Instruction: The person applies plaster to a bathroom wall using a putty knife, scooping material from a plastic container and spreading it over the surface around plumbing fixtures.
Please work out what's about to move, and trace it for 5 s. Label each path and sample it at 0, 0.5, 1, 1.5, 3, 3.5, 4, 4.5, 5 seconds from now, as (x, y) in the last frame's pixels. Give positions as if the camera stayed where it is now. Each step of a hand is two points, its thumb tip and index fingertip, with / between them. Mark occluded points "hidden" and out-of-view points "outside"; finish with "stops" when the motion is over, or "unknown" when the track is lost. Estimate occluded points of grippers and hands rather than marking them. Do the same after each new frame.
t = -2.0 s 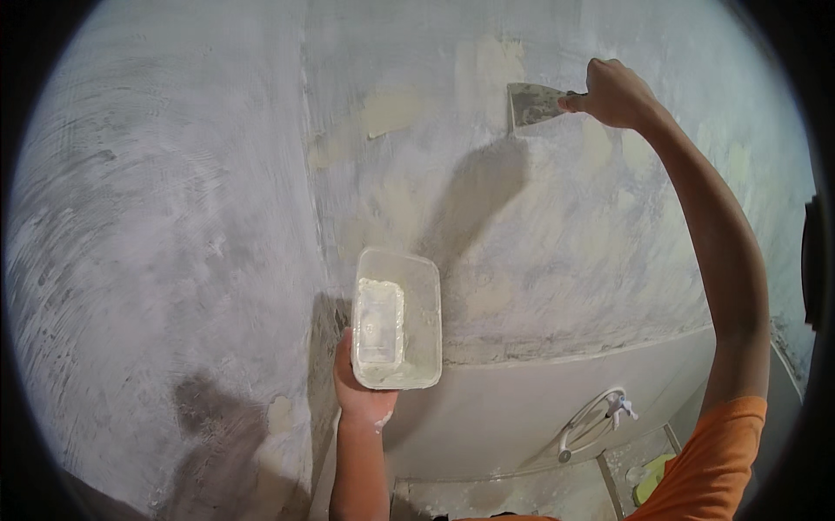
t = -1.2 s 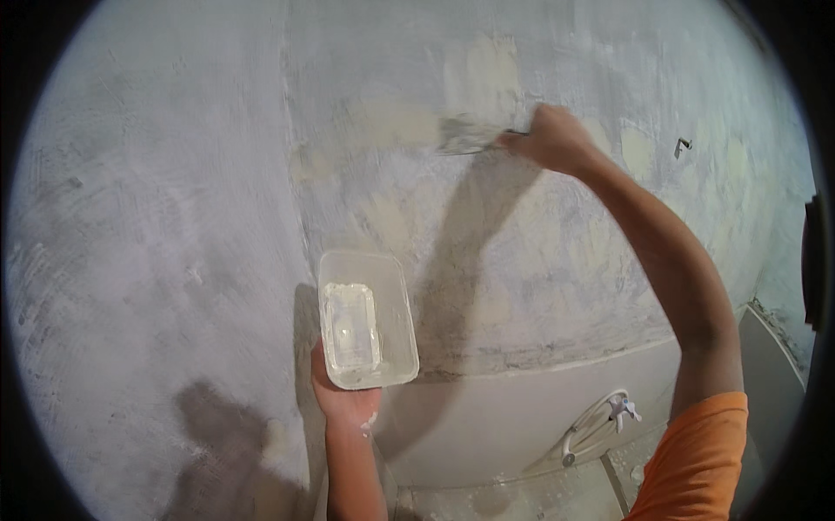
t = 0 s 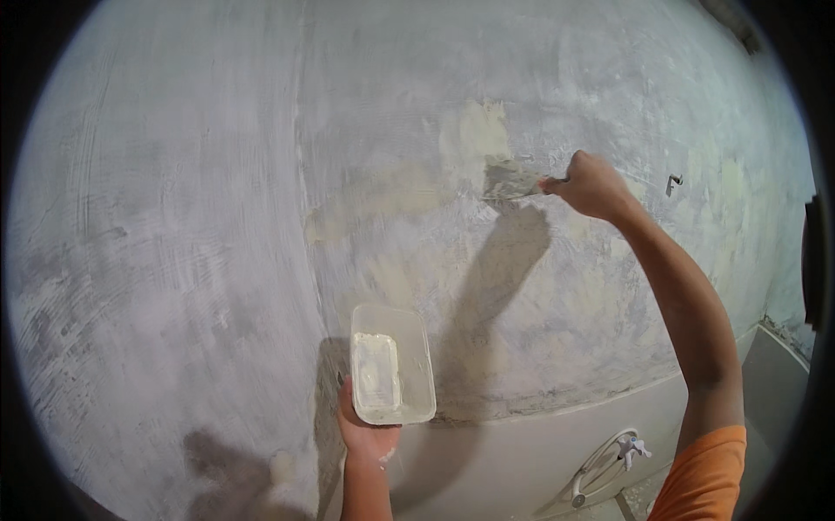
clear plastic plaster container: (391, 365) (385, 382) (368, 376) (320, 423) (432, 396) (423, 359) (462, 328) (479, 330) (507, 332)
putty knife with black and red handle: (532, 184) (414, 198) (503, 327) (371, 318) (500, 310) (462, 215) (567, 251) (575, 231) (581, 289)
left hand: (345, 383)/(373, 362) (338, 400)/(365, 379) (329, 399)/(351, 374) (285, 446)/(306, 421) (395, 419)/(411, 396) (386, 381)/(404, 360) (431, 346)/(446, 323) (448, 345)/(463, 324) (479, 350)/(491, 327)
right hand: (546, 186)/(579, 191) (426, 195)/(463, 202) (512, 336)/(522, 361) (386, 348)/(392, 325) (534, 331)/(509, 306) (499, 244)/(479, 212) (586, 286)/(577, 249) (583, 267)/(590, 241) (592, 312)/(594, 294)

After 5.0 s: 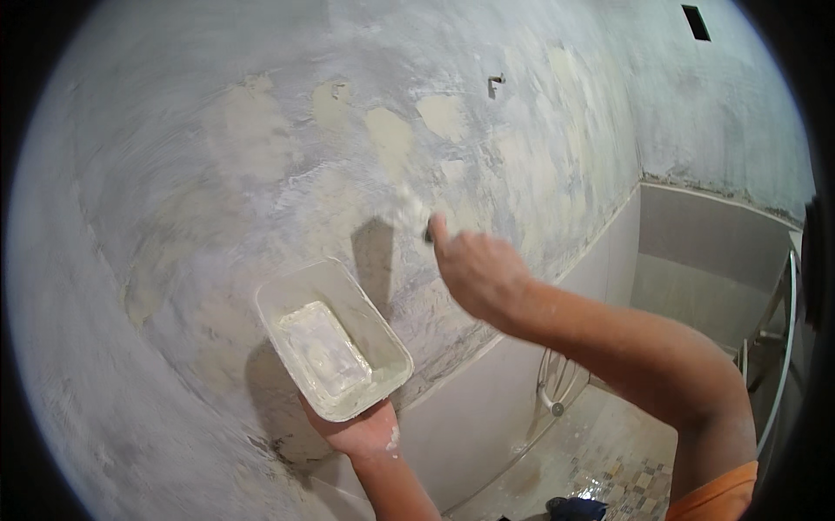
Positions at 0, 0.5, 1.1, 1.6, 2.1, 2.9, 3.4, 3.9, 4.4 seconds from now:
clear plastic plaster container: (333, 339) (266, 354) (346, 314) (343, 365) (363, 360) (468, 347) (602, 271) (623, 271) (626, 277)
putty knife with black and red handle: (424, 224) (376, 79) (444, 92) (441, 246) (474, 87) (538, 266) (630, 282) (629, 286) (666, 257)
left hand: (299, 386)/(308, 339) (235, 414)/(241, 359) (310, 389)/(311, 333) (317, 434)/(315, 380) (322, 448)/(325, 376) (462, 423)/(431, 371) (603, 294)/(584, 282) (618, 280)/(610, 274) (620, 287)/(616, 279)
right hand: (456, 252)/(448, 224) (399, 118)/(406, 93) (487, 123)/(486, 108) (479, 274)/(471, 243) (523, 134)/(513, 106) (575, 297)/(557, 267) (641, 290)/(628, 297) (637, 287)/(627, 298) (680, 263)/(670, 259)

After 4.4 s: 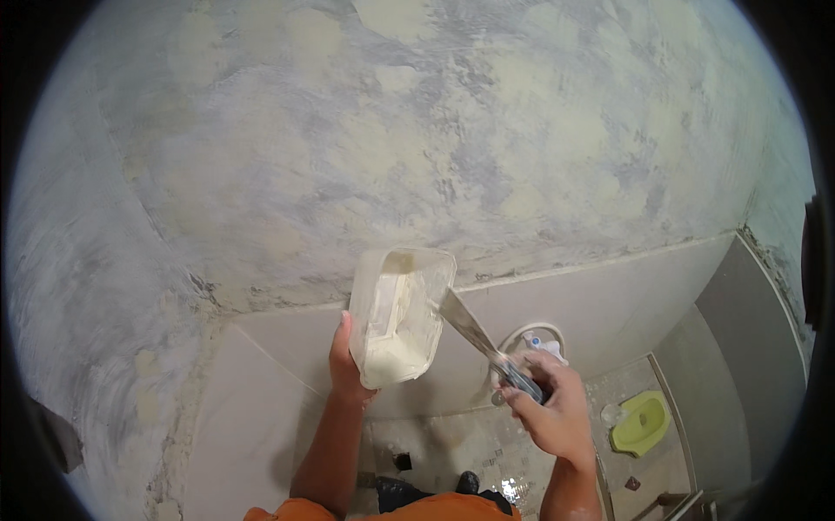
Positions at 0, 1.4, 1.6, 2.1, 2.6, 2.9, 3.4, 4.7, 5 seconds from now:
clear plastic plaster container: (401, 315) hidden (382, 367) (293, 348) (229, 304) (180, 197) (127, 112) (223, 83) (305, 52)
putty knife with black and red handle: (494, 353) (432, 461) (399, 458) (348, 413) (305, 303) (265, 32) outside outside outside
right hand: (513, 394)/(505, 365) (463, 488)/(453, 462) (436, 485)/(423, 459) (378, 424)/(367, 410) (339, 334)/(313, 319) (271, 38)/(261, 78) outside outside outside

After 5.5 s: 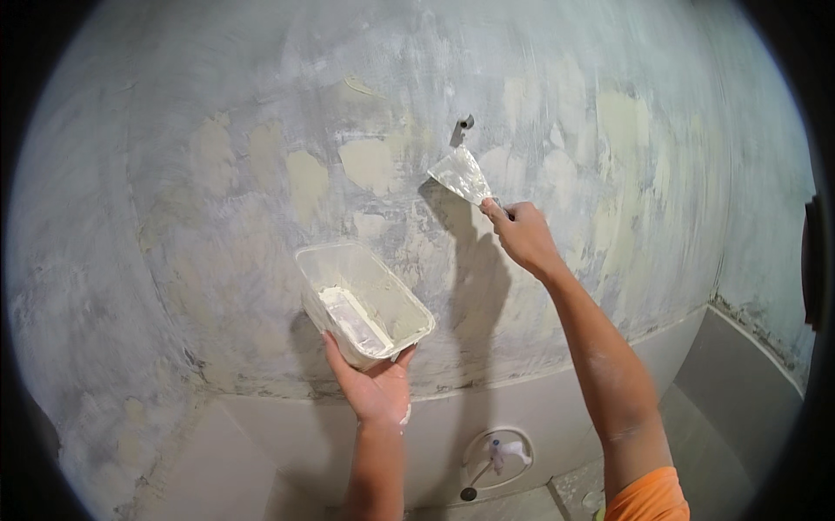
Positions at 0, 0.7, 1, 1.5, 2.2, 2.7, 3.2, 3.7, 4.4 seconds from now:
clear plastic plaster container: (363, 303) (314, 290) (258, 276) (224, 300) (159, 277) (168, 290) (225, 286) (352, 249) (434, 254)
putty knife with black and red handle: (476, 191) (416, 245) (359, 190) (291, 271) (190, 140) (204, 172) (376, 143) (495, 155) (538, 190)
left hand: (324, 336)/(349, 307) (280, 308)/(307, 295) (224, 291)/(252, 281) (195, 311)/(223, 303) (139, 288)/(162, 281) (147, 300)/(172, 293) (193, 298)/(222, 288) (309, 270)/(339, 254) (398, 278)/(415, 258)
right hand: (484, 206)/(508, 239) (418, 253)/(438, 281) (354, 199)/(377, 223) (280, 283)/(302, 306) (191, 162)/(201, 156) (202, 195)/(214, 189) (385, 173)/(396, 162) (518, 182)/(520, 175) (561, 210)/(563, 207)

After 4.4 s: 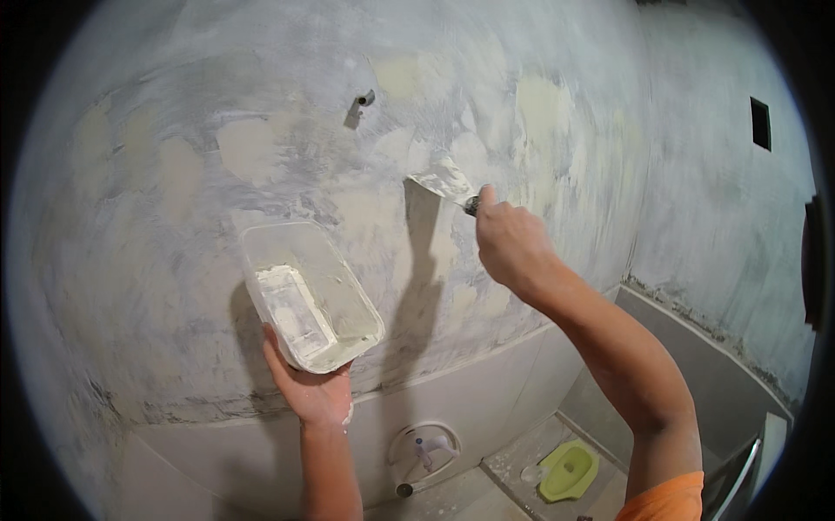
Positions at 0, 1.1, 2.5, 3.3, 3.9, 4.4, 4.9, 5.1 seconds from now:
clear plastic plaster container: (311, 296) (67, 343) (86, 394) (126, 447) (149, 463) (206, 472) (171, 497) (152, 501)
putty knife with black and red handle: (461, 194) (116, 92) (130, 324) (168, 475) (177, 469) (251, 474) (211, 520) outside
left hand: (261, 339)/(287, 300) (48, 363)/(72, 341) (68, 405)/(82, 393) (111, 451)/(124, 444) (133, 472)/(145, 461) (194, 493)/(199, 475) (155, 509)/(164, 496) (138, 512)/(145, 500)
right hand: (494, 221)/(496, 216) (117, 125)/(133, 115) (140, 364)/(145, 352) (167, 494)/(167, 486) (181, 481)/(186, 479) (257, 486)/(256, 482) outside/(218, 520) outside

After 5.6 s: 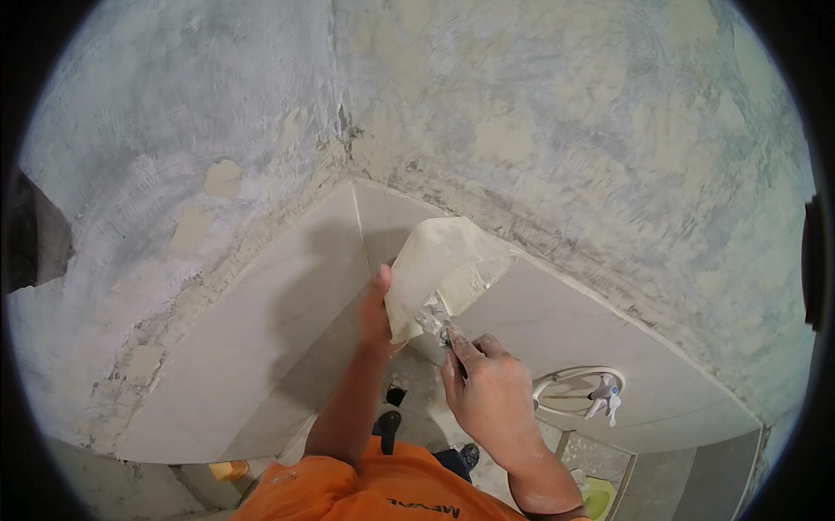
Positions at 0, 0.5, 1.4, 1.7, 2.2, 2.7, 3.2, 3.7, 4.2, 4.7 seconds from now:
clear plastic plaster container: (444, 274) (566, 304) (545, 259) (446, 221) (411, 213) (573, 278) (658, 428) (229, 370) (172, 16) (220, 19)
putty knife with black and red handle: (444, 332) (594, 377) (575, 375) (457, 356) (426, 355) (624, 423) (778, 408) (695, 397) hidden outside
left hand: (379, 268)/(413, 255) (526, 305)/(544, 292) (509, 260)/(527, 254) (398, 226)/(432, 234) (351, 208)/(398, 208) (517, 307)/(542, 280) (608, 520)/(613, 434) (166, 456)/(244, 333) (130, 44)/(178, 33) (179, 40)/(220, 31)
right hand: (450, 362)/(458, 333) (609, 402)/(606, 379) (579, 391)/(561, 387) (456, 369)/(442, 366) (425, 374)/(413, 375) (638, 439)/(603, 443) unknown

